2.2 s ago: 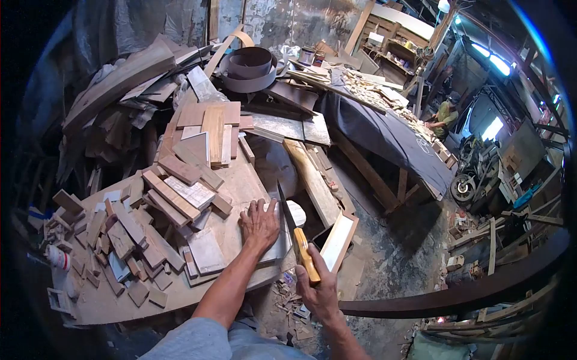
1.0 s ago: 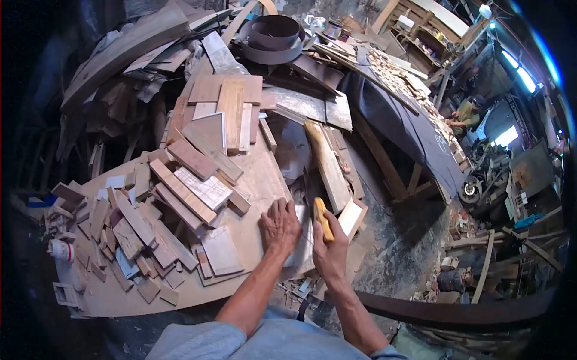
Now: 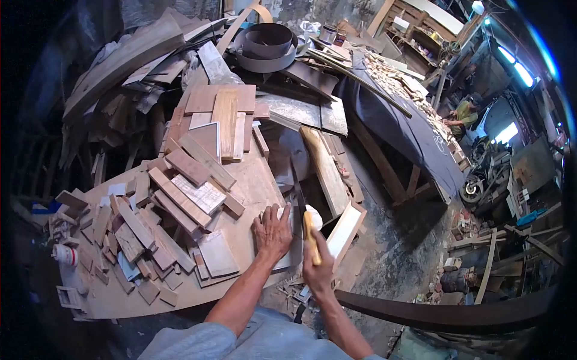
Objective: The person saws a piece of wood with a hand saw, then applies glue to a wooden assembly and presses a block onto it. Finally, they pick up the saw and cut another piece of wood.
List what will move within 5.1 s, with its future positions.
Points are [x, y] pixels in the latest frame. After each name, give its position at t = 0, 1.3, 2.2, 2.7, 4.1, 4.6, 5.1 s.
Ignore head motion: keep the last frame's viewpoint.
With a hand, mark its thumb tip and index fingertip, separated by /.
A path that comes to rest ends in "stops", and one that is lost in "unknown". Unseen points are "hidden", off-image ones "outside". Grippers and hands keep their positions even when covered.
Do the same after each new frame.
hand saw with yellow handle: [306, 214] [319, 337] outside outside [106, 247] stops
flat wooden board with pencil markings: [292, 234] [260, 350] outside [105, 349] [83, 290] stops
small rectangular wooden block: hidden [87, 258] [87, 258] [87, 258] [87, 258] [89, 239] [76, 249]
left hand: [287, 224]/[287, 205] [247, 337]/[245, 324] [100, 350]/[93, 334] [76, 324]/[74, 312] unknown
right hand: [309, 243]/[317, 229] outside/[323, 355] outside outside [81, 274]/[79, 262] [95, 248]/[97, 241] [83, 298]/[71, 276]

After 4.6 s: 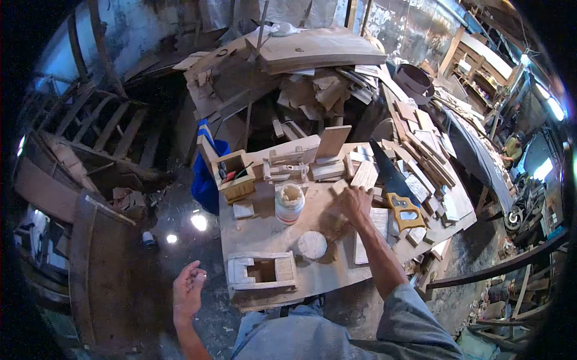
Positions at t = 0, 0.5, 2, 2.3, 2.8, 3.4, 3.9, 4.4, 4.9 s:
wooden toy car body assembly: [261, 271] [261, 271] [262, 269] [261, 248] [261, 234] stops
round wooden disc: [312, 244] [311, 252] [322, 196] stops
left hand: [201, 275]/[199, 263] [207, 276]/[203, 264] [237, 293]/[224, 245] [236, 273]/[222, 224] [235, 256]/[220, 215] [236, 257]/[222, 213] [236, 257]/[232, 205] [236, 257]/[230, 208] [234, 259]/[230, 210]
right hand: [343, 201]/[345, 195] [314, 264]/[300, 233] [298, 290]/[294, 249] [295, 275]/[295, 230] [287, 268]/[298, 224] [282, 268]/[304, 225] [280, 274]/[304, 232] [272, 267]/[300, 237] [276, 268]/[304, 244]

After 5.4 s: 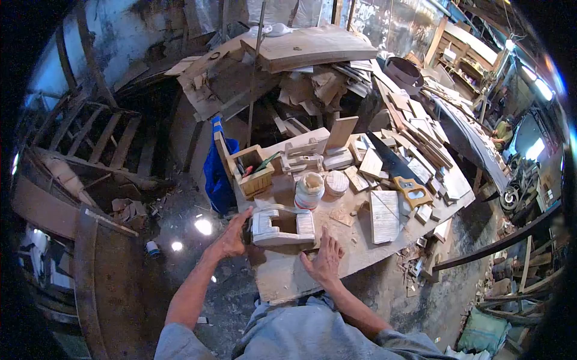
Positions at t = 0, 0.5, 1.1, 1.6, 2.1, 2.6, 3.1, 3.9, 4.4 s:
hand saw with yellow handle: [401, 175] [401, 175] [401, 175] [401, 175] [401, 175] [403, 176] [397, 184] [481, 225] [443, 301]
flat wooden board with pencil markings: [385, 216] [385, 216] [385, 216] [385, 216] [385, 216] [385, 216] [385, 216] [385, 216] [361, 263]
left hand: [254, 252]/[250, 207] [243, 242]/[240, 232] [248, 244]/[249, 238] [223, 230]/[229, 233] unknown
right hand: [302, 256]/[326, 228] [303, 247]/[316, 226] [300, 249]/[311, 228] [300, 257]/[309, 242] unknown

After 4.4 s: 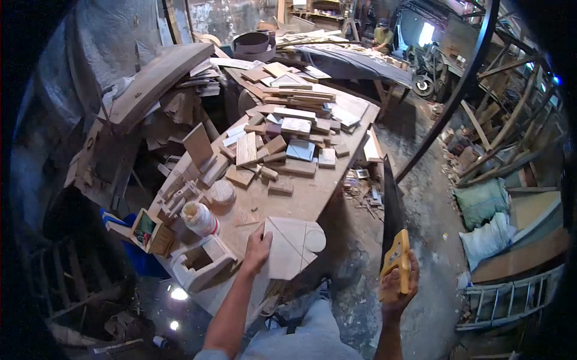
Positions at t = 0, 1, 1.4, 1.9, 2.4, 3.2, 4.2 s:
hand saw with yellow handle: [394, 234] [292, 291] [278, 297] [269, 288] [292, 249] [277, 285] [262, 305]
flat wooden board with pencil markings: [292, 246] [296, 251] [301, 252] [298, 253] [296, 255] [299, 254] [301, 253]
left hand: [270, 232]/[266, 222] [297, 239]/[298, 221] [301, 242]/[304, 224] [296, 242]/[304, 227] [295, 243]/[304, 229] [299, 238]/[306, 225] [302, 241]/[309, 226]
right hand: [399, 269]/[410, 253] [267, 319]/[296, 311] [250, 323]/[276, 317] [238, 316]/[263, 313] [272, 270]/[288, 265] [243, 300]/[264, 297] [231, 330]/[250, 327]

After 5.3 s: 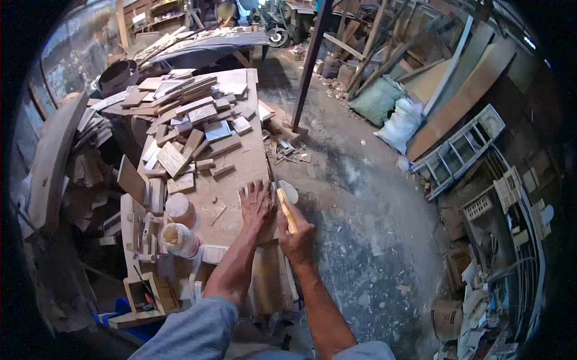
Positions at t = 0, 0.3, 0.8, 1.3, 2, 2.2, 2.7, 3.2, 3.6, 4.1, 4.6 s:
hand saw with yellow handle: [280, 196] [288, 235] [289, 260] [313, 243] [279, 194] [284, 218] [313, 253] [277, 186] [288, 237] [314, 241] [280, 188]
right hand: [284, 214]/[288, 202] [288, 270]/[295, 254] [290, 305]/[299, 290] [318, 287]/[327, 270] [282, 218]/[289, 205] [289, 253]/[296, 237] [317, 312]/[322, 297] [279, 207]/[286, 196] [292, 273]/[299, 257] [318, 288]/[327, 270] [282, 210]/[288, 198]

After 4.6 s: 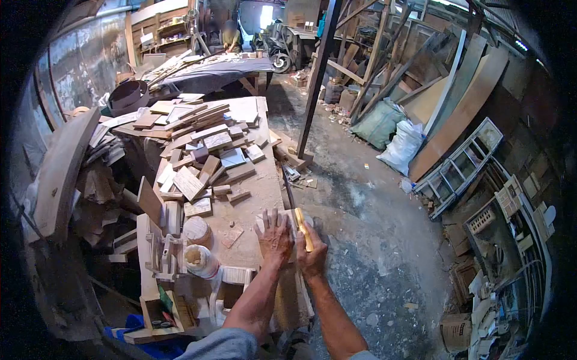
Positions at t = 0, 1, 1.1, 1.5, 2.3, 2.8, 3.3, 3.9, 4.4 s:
hand saw with yellow handle: [298, 212] [319, 306] [324, 324] [325, 244] [310, 267] [335, 298] [298, 211] [300, 219] [314, 305]
right hand: [301, 233]/[305, 222] [325, 348]/[329, 334] outside/[339, 353] [333, 276]/[338, 261] [316, 296]/[319, 282] [341, 344]/[347, 328] [301, 227]/[306, 217] [302, 235]/[304, 225] [321, 345]/[327, 329]

